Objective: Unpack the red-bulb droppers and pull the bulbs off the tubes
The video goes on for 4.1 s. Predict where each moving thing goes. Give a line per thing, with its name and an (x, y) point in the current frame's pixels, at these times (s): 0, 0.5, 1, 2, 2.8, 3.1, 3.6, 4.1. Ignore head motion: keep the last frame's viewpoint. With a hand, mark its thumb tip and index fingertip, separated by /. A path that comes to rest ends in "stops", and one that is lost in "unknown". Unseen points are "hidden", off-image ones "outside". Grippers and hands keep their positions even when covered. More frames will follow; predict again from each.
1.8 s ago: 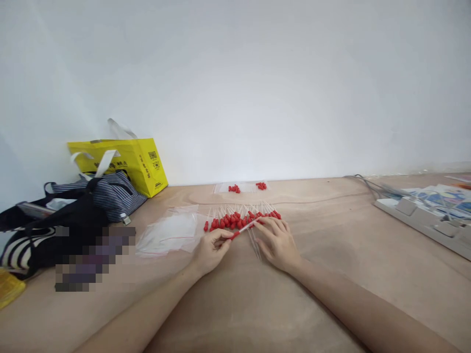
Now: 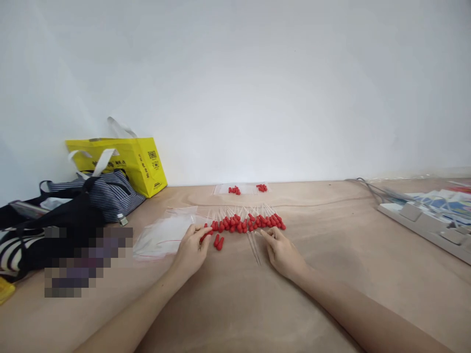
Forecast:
clear dropper tube: (261, 233) (258, 246) (258, 248) hidden hidden hidden hidden hidden
red rubber bulb: (205, 227) (205, 227) (205, 227) (248, 245) (246, 252) (246, 252) (216, 230) (210, 238)
clear dropper tube: (208, 216) (208, 216) (208, 216) (258, 244) (255, 252) (255, 253) (263, 231) (260, 245)
left hand: (208, 236)/(213, 231) (217, 234)/(216, 233) (202, 234)/(207, 228) (243, 248)/(250, 241) (240, 249)/(245, 255) (240, 249)/(244, 255) (216, 232)/(221, 229) (214, 238)/(210, 239)
right hand: (272, 243)/(258, 234) (265, 242)/(258, 246) (261, 240)/(259, 250) (259, 244)/(252, 242) (257, 249)/(254, 251) (257, 249)/(255, 252) (271, 237)/(261, 232) (268, 240)/(260, 240)

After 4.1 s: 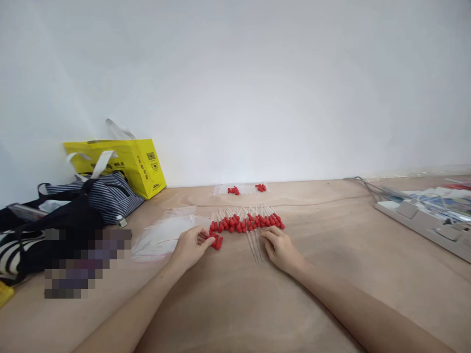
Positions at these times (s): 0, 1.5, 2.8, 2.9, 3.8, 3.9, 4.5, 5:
red rubber bulb: hidden (247, 243) (247, 251) (236, 243) (212, 240) hidden hidden hidden
red rubber bulb: hidden hidden hidden hidden hidden hidden (216, 226) (232, 235)
clear dropper tube: hidden hidden hidden hidden hidden hidden (218, 214) (250, 224)
left hand: (214, 238)/(210, 240) (242, 247)/(244, 246) (237, 248)/(248, 252) (232, 245)/(243, 247) (223, 236)/(218, 237) (221, 232)/(216, 233) (225, 225)/(218, 230) (228, 237)/(228, 236)
right hand: (268, 239)/(259, 239) (259, 244)/(251, 237) (259, 248)/(254, 250) (263, 245)/(258, 247) (268, 238)/(263, 242) (266, 239)/(262, 244) (269, 233)/(268, 239) (265, 237)/(262, 224)

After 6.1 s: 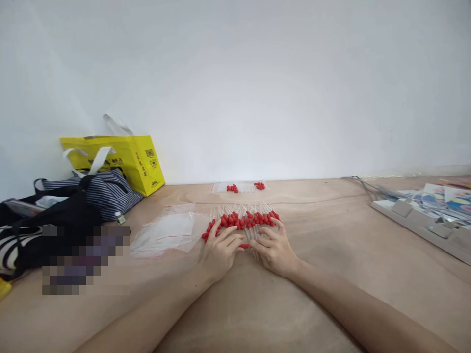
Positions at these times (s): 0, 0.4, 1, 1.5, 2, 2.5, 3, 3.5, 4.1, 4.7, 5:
red rubber bulb: (244, 246) (245, 249) (229, 235) (226, 238) stops
clear dropper tube: (254, 246) (253, 248) (269, 227) (261, 242) hidden hidden hidden hidden hidden hidden hidden
red rubber bulb: hidden hidden hidden hidden (224, 222) (230, 229) (245, 239) (244, 242) (245, 248) (210, 226) (202, 230)
clear dropper tube: hidden hidden hidden hidden hidden (247, 222) (257, 240) (253, 243) (253, 248) (269, 227) (266, 237)
left hand: (242, 245)/(245, 246) (236, 246)/(245, 253) (225, 238)/(230, 234) (233, 237)/(229, 233) (233, 219)/(233, 221) (221, 233)/(227, 231) (240, 243)/(245, 238) (242, 242)/(247, 240) (238, 246)/(243, 251) (210, 225)/(217, 219) (206, 227)/(208, 221)
right hand: (256, 244)/(250, 245) (254, 246)/(250, 248) (275, 234)/(264, 227) (264, 236)/(260, 239) (268, 231)/(266, 239) (264, 234)/(261, 221) (259, 239)/(251, 237) (256, 242)/(248, 240) (260, 246)/(251, 246) (276, 234)/(265, 226) (277, 235)/(266, 231)

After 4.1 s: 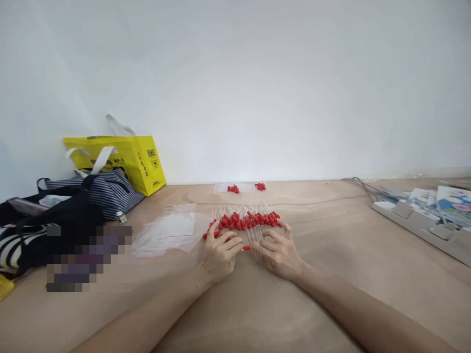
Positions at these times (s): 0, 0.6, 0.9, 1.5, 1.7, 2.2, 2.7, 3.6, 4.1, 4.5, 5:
red rubber bulb: (247, 248) (211, 226) (203, 230) hidden hidden hidden hidden hidden hidden hidden hidden
clear dropper tube: (255, 248) (270, 227) (267, 237) (264, 242) hidden hidden hidden hidden hidden hidden hidden
red rubber bulb: hidden hidden hidden hidden (207, 218) (208, 214) (248, 242) (248, 250) (249, 252) (208, 216) (205, 232)
clear dropper tube: hidden hidden hidden hidden hidden (216, 203) (257, 241) (256, 250) (256, 251) (262, 222) (262, 230)
left hand: (239, 247)/(244, 251) (212, 225)/(219, 219) (208, 227)/(209, 221) (208, 223)/(208, 223) (210, 225)/(210, 222) (205, 216)/(207, 210) (243, 244)/(247, 243) (245, 248)/(248, 250) (238, 247)/(247, 251) (207, 221)/(212, 215) (208, 223)/(207, 229)
right hand: (261, 246)/(252, 246) (277, 234)/(266, 226) (278, 235)/(267, 231) (267, 236)/(263, 241) (266, 237)/(263, 241) (270, 233)/(267, 234) (258, 243)/(251, 238) (258, 247)/(254, 247) (260, 248)/(257, 248) (272, 233)/(262, 224) (267, 232)/(261, 234)

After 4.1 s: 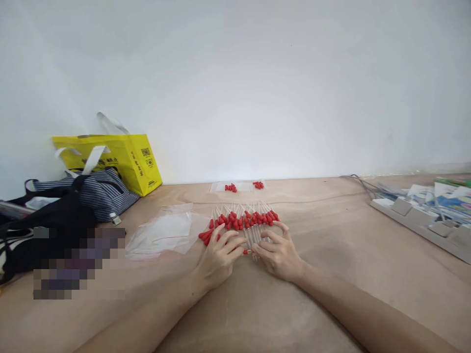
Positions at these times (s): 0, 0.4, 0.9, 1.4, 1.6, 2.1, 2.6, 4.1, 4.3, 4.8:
red rubber bulb: (246, 253) (204, 217) (201, 233) hidden hidden hidden hidden hidden hidden hidden
clear dropper tube: (253, 252) (259, 222) (259, 230) hidden hidden hidden hidden hidden hidden hidden
red rubber bulb: hidden (211, 224) (211, 224) (211, 223) (210, 223) (237, 246) (245, 245) (197, 226) (196, 224) (205, 230)
clear dropper tube: hidden (213, 212) (213, 212) (213, 212) (213, 212) (248, 238) (253, 244) (264, 227) (266, 236) (262, 239)
left hand: (235, 248)/(244, 252) (203, 221)/(208, 216) (204, 224)/(203, 230) (215, 220)/(208, 227) (213, 217)/(206, 225) (235, 248)/(234, 252) (244, 247)/(249, 239) (203, 223)/(203, 218) (204, 222)/(200, 221) (203, 222)/(207, 216)
right hand: (258, 248)/(254, 248) (270, 233)/(260, 224) (265, 232)/(258, 234) (259, 238)/(256, 243) (264, 232)/(259, 233) (255, 247)/(248, 234) (256, 244)/(247, 241) (273, 234)/(262, 227) (273, 233)/(265, 230) (265, 237)/(258, 237)

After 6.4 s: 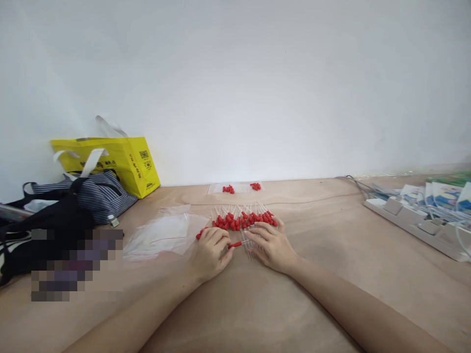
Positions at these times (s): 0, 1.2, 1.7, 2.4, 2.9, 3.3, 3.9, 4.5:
red rubber bulb: (236, 244) (238, 250) (213, 231) (199, 233) hidden hidden hidden hidden
clear dropper tube: (248, 242) (246, 249) (254, 235) (238, 239) (240, 243) (241, 247) (241, 247) hidden
red rubber bulb: hidden hidden hidden (214, 226) (214, 226) (215, 222) (215, 223) (235, 249)
clear dropper tube: hidden hidden hidden (213, 214) (213, 214) (215, 212) (224, 210) (247, 246)
left hand: (232, 246)/(231, 248) (235, 247)/(239, 250) (212, 232)/(217, 229) (200, 225)/(199, 233) (197, 224)/(194, 236) (225, 218)/(216, 225) (214, 227)/(212, 231) (236, 252)/(239, 245)
right hand: (250, 247)/(245, 234) (250, 247)/(244, 248) (261, 240)/(252, 234) (241, 244)/(236, 248) (237, 248)/(237, 248) (265, 236)/(265, 242) (265, 235)/(261, 225) (252, 246)/(247, 246)

